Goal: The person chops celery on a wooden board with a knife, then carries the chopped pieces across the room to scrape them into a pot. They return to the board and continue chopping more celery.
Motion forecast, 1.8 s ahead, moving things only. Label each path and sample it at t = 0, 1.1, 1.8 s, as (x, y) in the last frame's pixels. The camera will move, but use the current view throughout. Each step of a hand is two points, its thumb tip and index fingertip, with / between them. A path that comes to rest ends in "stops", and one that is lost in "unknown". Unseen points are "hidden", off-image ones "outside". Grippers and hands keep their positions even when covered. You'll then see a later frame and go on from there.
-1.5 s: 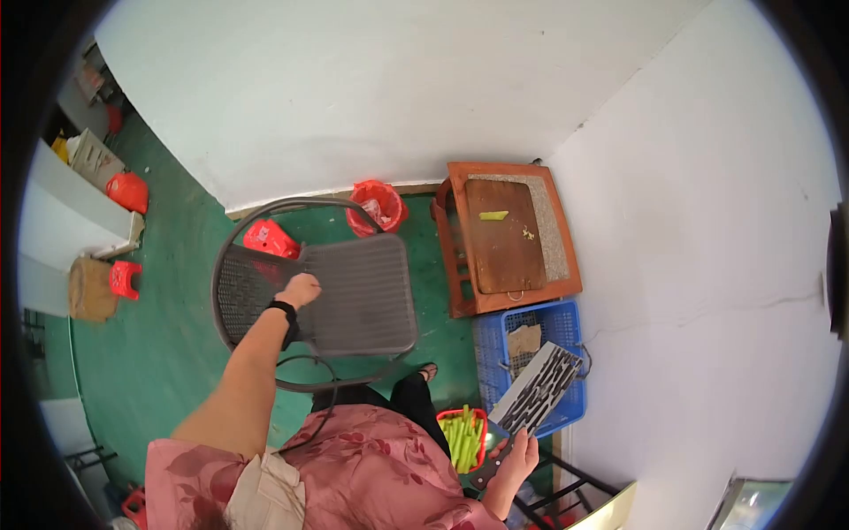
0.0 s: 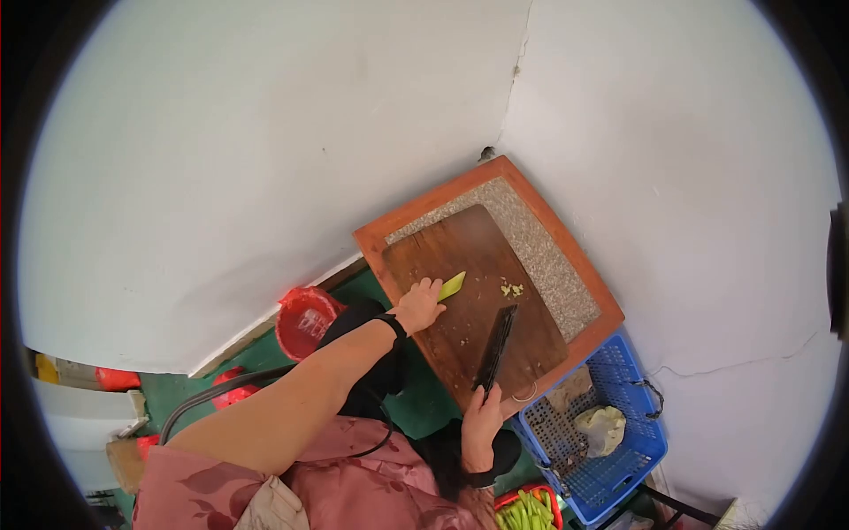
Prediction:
cleaver with a dark patterned blade: (495, 352) (455, 355) (469, 329)
green celery piece: (451, 285) (439, 344) (440, 336)
left hand: (442, 307)/(437, 288) (457, 346)/(456, 320) (456, 346)/(454, 323)
right hand: (481, 389)/(491, 382) (441, 398)/(452, 395) (461, 369)/(465, 373)

